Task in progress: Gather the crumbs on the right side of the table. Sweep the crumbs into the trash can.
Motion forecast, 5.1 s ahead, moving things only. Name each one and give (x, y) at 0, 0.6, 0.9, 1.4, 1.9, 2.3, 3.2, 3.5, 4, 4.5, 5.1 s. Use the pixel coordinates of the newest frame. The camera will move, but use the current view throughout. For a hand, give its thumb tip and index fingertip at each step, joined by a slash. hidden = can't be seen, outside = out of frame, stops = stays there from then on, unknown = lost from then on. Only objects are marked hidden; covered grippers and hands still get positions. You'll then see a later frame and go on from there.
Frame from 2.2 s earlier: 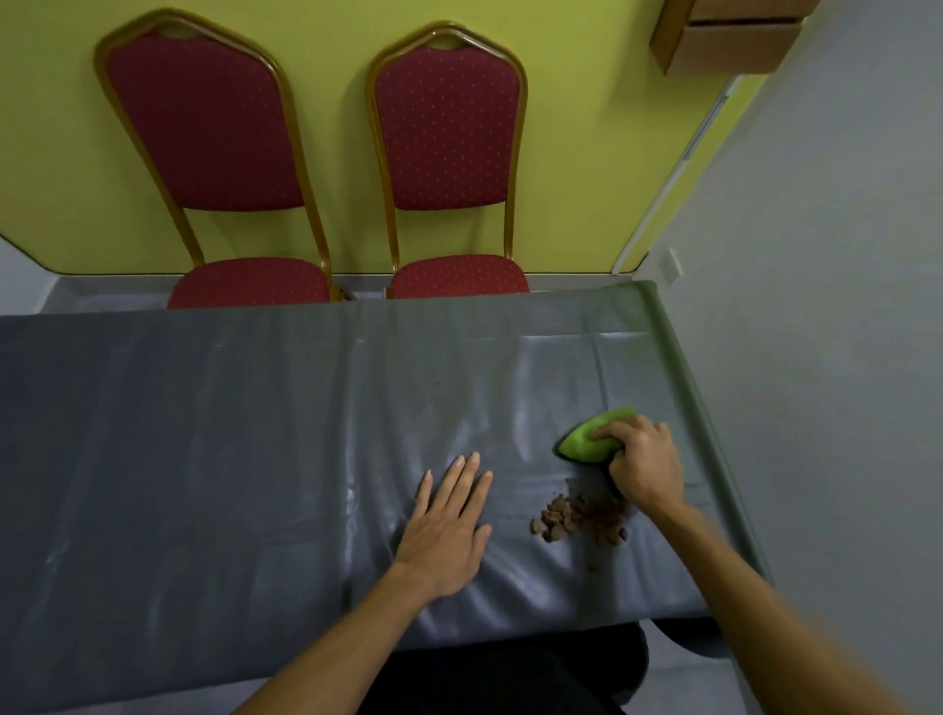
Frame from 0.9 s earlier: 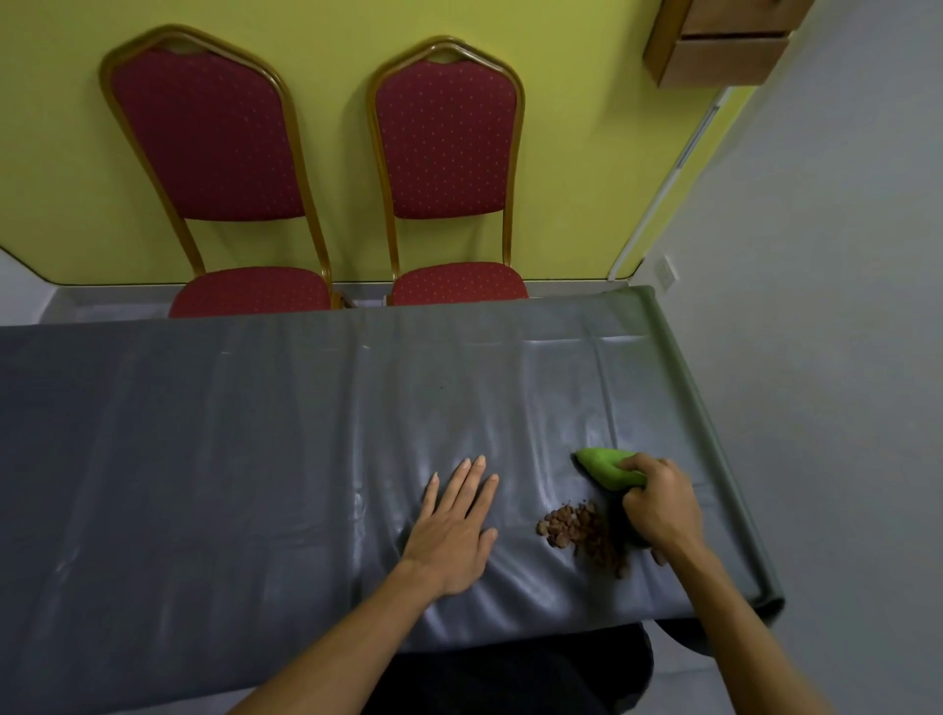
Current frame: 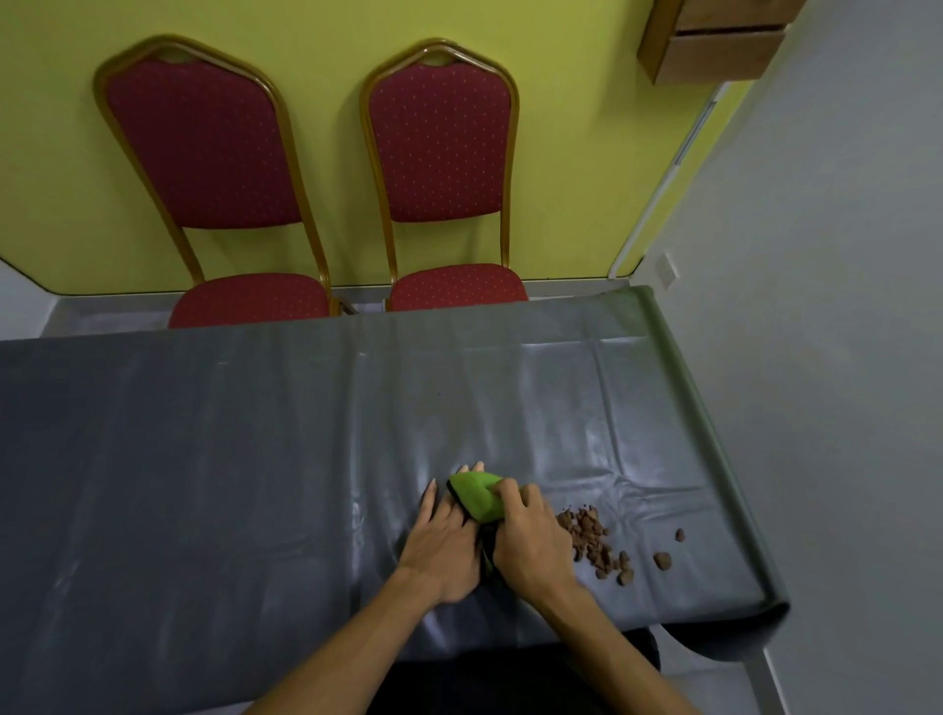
green and grey cleaning cloth: (482, 504) (549, 492) (512, 523) (520, 531) (524, 528) (565, 524) (507, 517) (504, 516) (516, 539) stops
left hand: (486, 536)/(494, 477) (491, 532)/(488, 475) (490, 532)/(487, 479) (492, 532)/(487, 475) (491, 534)/(486, 478) (494, 533)/(491, 475) (490, 531)/(490, 479) (489, 542)/(488, 487) (481, 585)/(475, 525) outside/(630, 686) outside
right hand: (506, 523)/(501, 491) (564, 509)/(566, 487) (531, 538)/(532, 515) (533, 548)/(534, 522) (536, 546)/(538, 524) (580, 540)/(583, 522) (525, 535)/(531, 515) (521, 547)/(530, 525) (540, 619)/(550, 576) outside/(640, 709) outside

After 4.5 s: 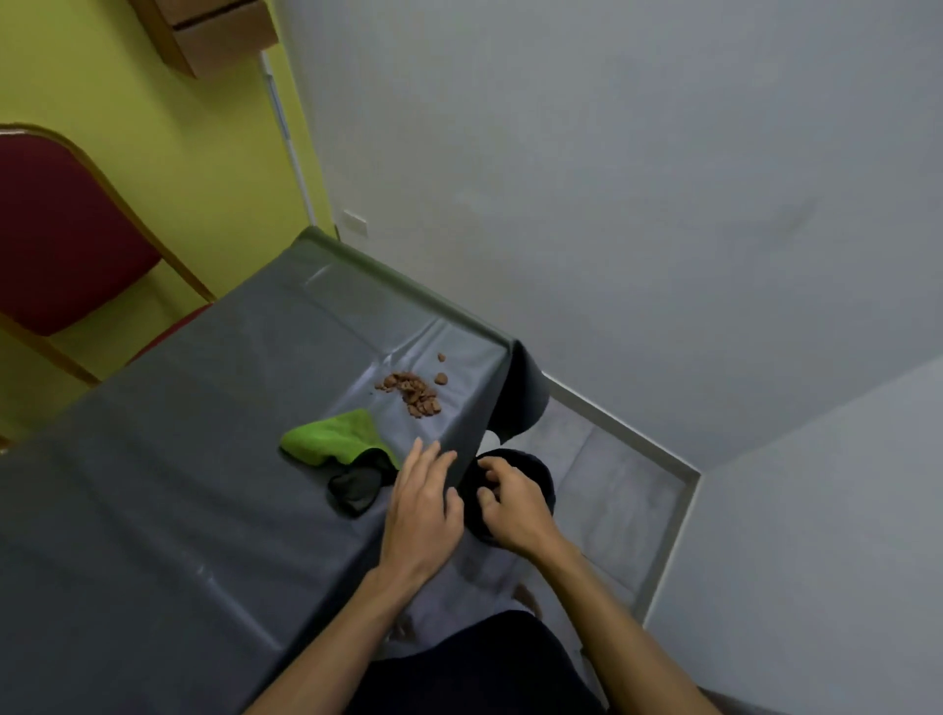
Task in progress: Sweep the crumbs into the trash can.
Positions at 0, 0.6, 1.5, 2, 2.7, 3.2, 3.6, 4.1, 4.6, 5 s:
green and grey cleaning cloth: (343, 451) (343, 451) (343, 451) (343, 451) (343, 451) (343, 451) (343, 451) (343, 451) (349, 444) (353, 430)
black-lined trash can: (508, 489) (508, 489) (508, 489) (512, 492) (575, 469) (586, 475) (535, 478) (528, 485) (530, 493) (545, 475)
left hand: (451, 486)/(451, 446) (549, 491)/(544, 469) (490, 493)/(487, 478) (484, 510)/(472, 489) (515, 482)/(507, 442) (512, 500)/(509, 441) (460, 514)/(457, 454) (431, 474)/(445, 443) (374, 446)/(328, 431) (348, 438)/(339, 416)
right hand: (481, 488)/(478, 458) (597, 497)/(591, 478) (556, 506)/(557, 493) (548, 516)/(547, 497) (638, 507)/(619, 477) (660, 500)/(640, 462) (607, 524)/(598, 468) (603, 524)/(603, 463) (609, 523)/(600, 465) (613, 507)/(611, 454)

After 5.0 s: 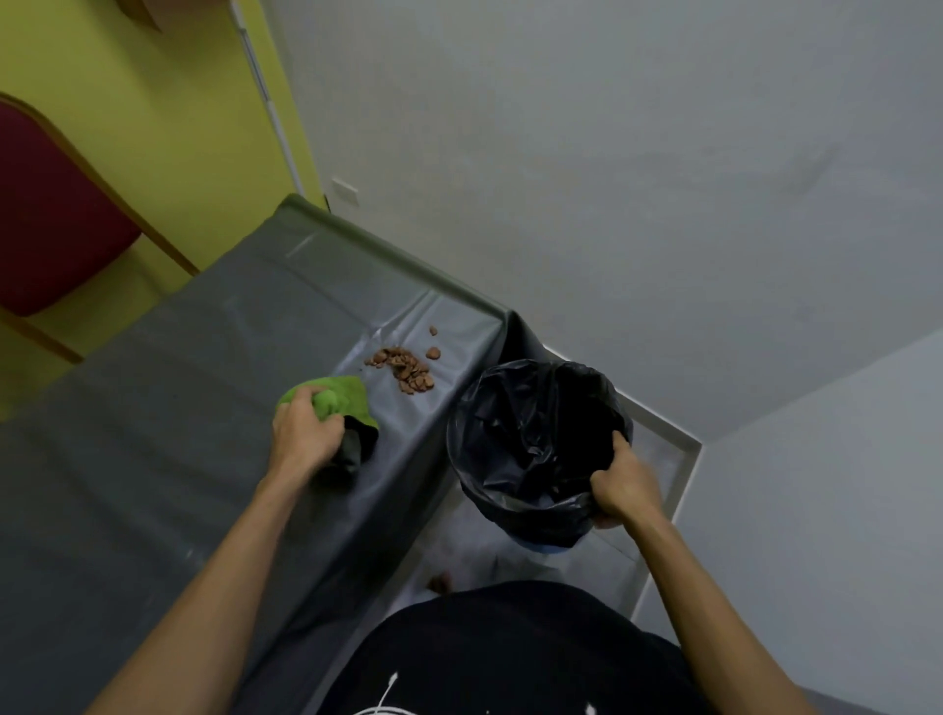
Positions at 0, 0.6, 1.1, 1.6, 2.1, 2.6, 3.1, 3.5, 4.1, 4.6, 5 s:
green and grey cleaning cloth: (339, 410) (361, 348) (480, 379) (415, 306) (431, 332) (466, 391) (356, 356) (482, 438) (388, 376) (381, 392) (381, 392)
black-lined trash can: (538, 451) (529, 440) (533, 442) (530, 438) (530, 437) (533, 440) (528, 447) (537, 454) (533, 459) (578, 480) (601, 514)
pile of brown crumbs: (404, 369) (406, 375) (507, 478) stops
left hand: (332, 419)/(322, 396) (357, 351)/(360, 328) (458, 379)/(481, 358) (399, 310)/(422, 298) (401, 319)/(431, 310) (444, 396)/(470, 386) (342, 355)/(356, 339) (456, 432)/(485, 416) (391, 400)/(389, 367) (494, 474)/(517, 428) (529, 488)/(556, 445)
right hand: (609, 483)/(607, 429) (590, 471)/(601, 419) (589, 473)/(600, 420) (595, 470)/(599, 414) (594, 463)/(597, 409) (592, 462)/(593, 411) (593, 480)/(595, 426) (588, 483)/(594, 433) (607, 498)/(603, 449) (657, 540)/(646, 492) (660, 591)/(647, 549)

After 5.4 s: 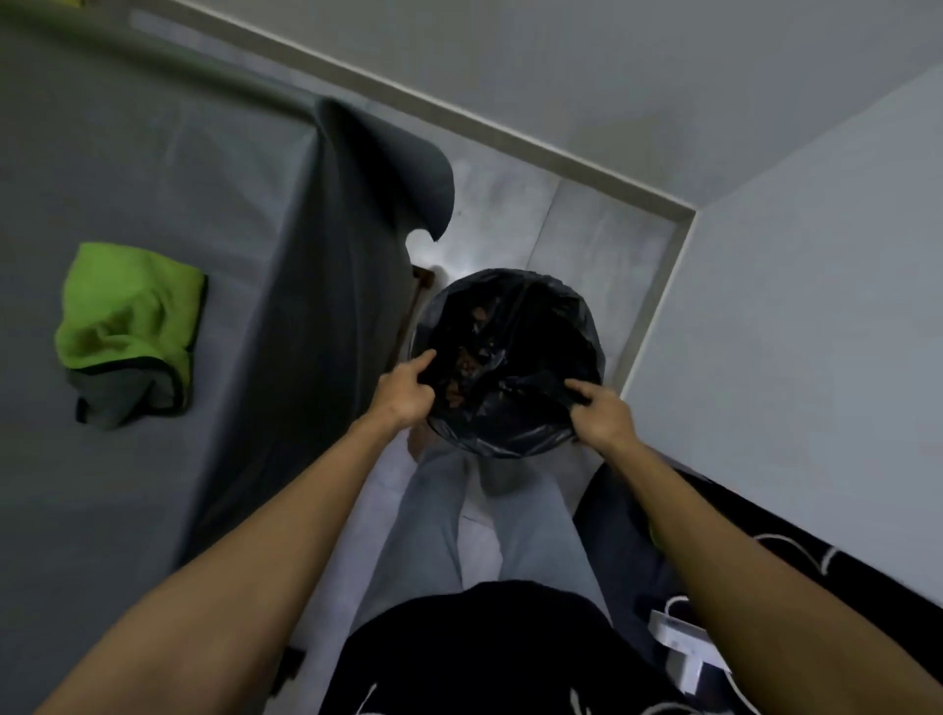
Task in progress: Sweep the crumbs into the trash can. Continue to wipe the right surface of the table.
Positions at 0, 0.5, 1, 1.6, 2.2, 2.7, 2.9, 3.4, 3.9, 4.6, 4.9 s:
green and grey cleaning cloth: (131, 327) (131, 327) (131, 327) (131, 327) (131, 327) (122, 342) (135, 311) (97, 414) (72, 367) (148, 157) (162, 284)
black-lined trash can: (507, 363) (473, 324) (464, 317) (452, 308) stops
left hand: (413, 390)/(430, 346) (417, 354)/(421, 323) (431, 358)/(418, 331) (418, 399)/(403, 349) (218, 502)/(195, 452) (40, 641)/outside (83, 637)/(13, 625) (72, 577)/(16, 562) (62, 555)/(8, 557) (71, 547)/(17, 557) (111, 447)/(20, 440)
right hand: (577, 409)/(564, 382) (523, 346)/(523, 316) (496, 334)/(509, 319) (484, 380)/(473, 347) (296, 419)/(285, 381) (42, 354)/(33, 340) (68, 378)/(89, 333) (90, 447)/(44, 435) (41, 418)/outside (134, 179)/(72, 131) (154, 310)/(80, 301)

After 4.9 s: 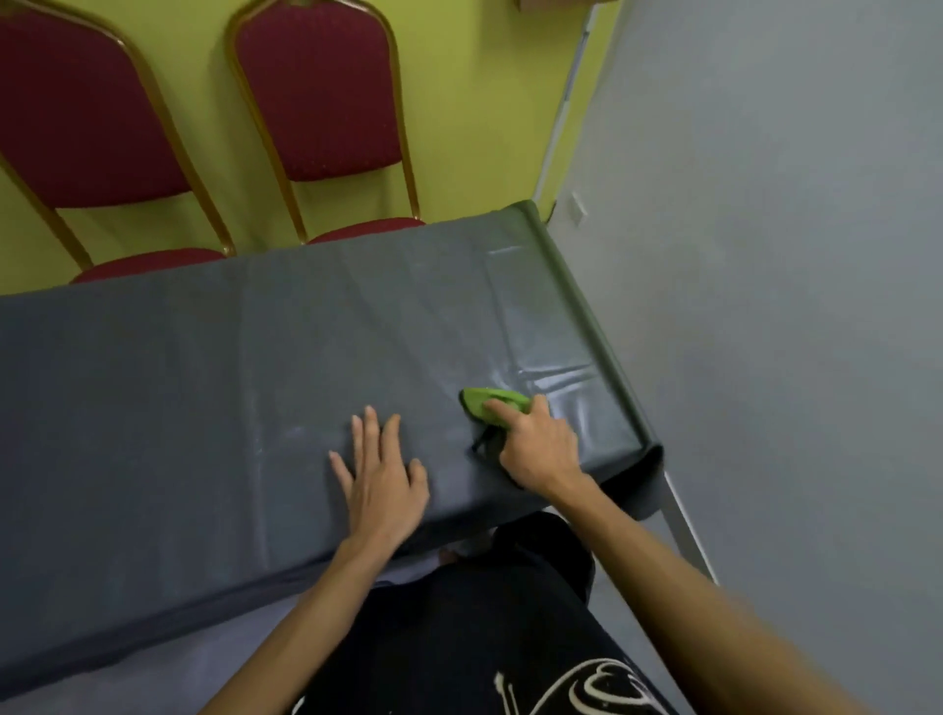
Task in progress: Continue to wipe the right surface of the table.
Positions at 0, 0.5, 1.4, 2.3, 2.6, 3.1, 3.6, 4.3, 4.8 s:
green and grey cleaning cloth: (495, 413) (526, 415) (541, 368) (287, 434) (282, 425) (237, 500) (314, 406) (359, 437) (359, 458)
left hand: (413, 463)/(390, 416) (426, 467)/(402, 425) (425, 466)/(404, 421) (225, 539)/(191, 509) (223, 548)/(192, 514) (220, 563)/(187, 523) (217, 566)/(194, 529) (215, 560)/(194, 522) (229, 561)/(203, 524)
right hand: (505, 439)/(483, 401) (527, 455)/(525, 419) (545, 380)/(550, 367) (272, 476)/(280, 437) (282, 441)/(265, 417) (223, 522)/(205, 495) (298, 429)/(302, 400) (347, 465)/(339, 431) (347, 469)/(335, 439)

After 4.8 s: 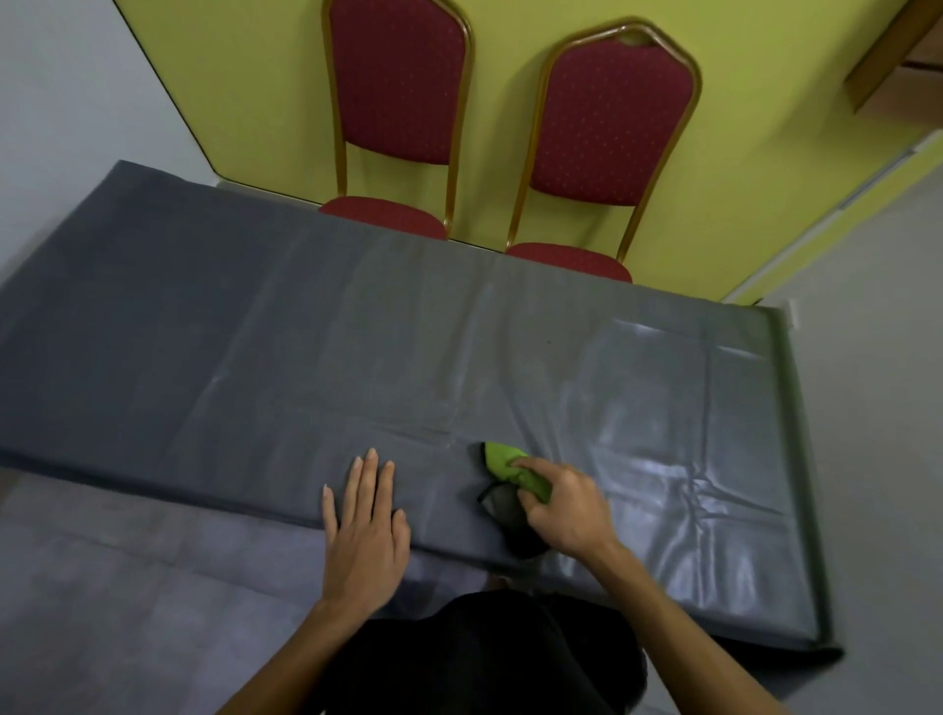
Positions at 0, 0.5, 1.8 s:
green and grey cleaning cloth: (514, 479) (459, 455) (460, 460)
left hand: (394, 517)/(383, 472) (393, 521)/(384, 471) (436, 522)/(437, 462)
right hand: (521, 496)/(518, 461) (455, 472)/(468, 452) (449, 476)/(458, 448)

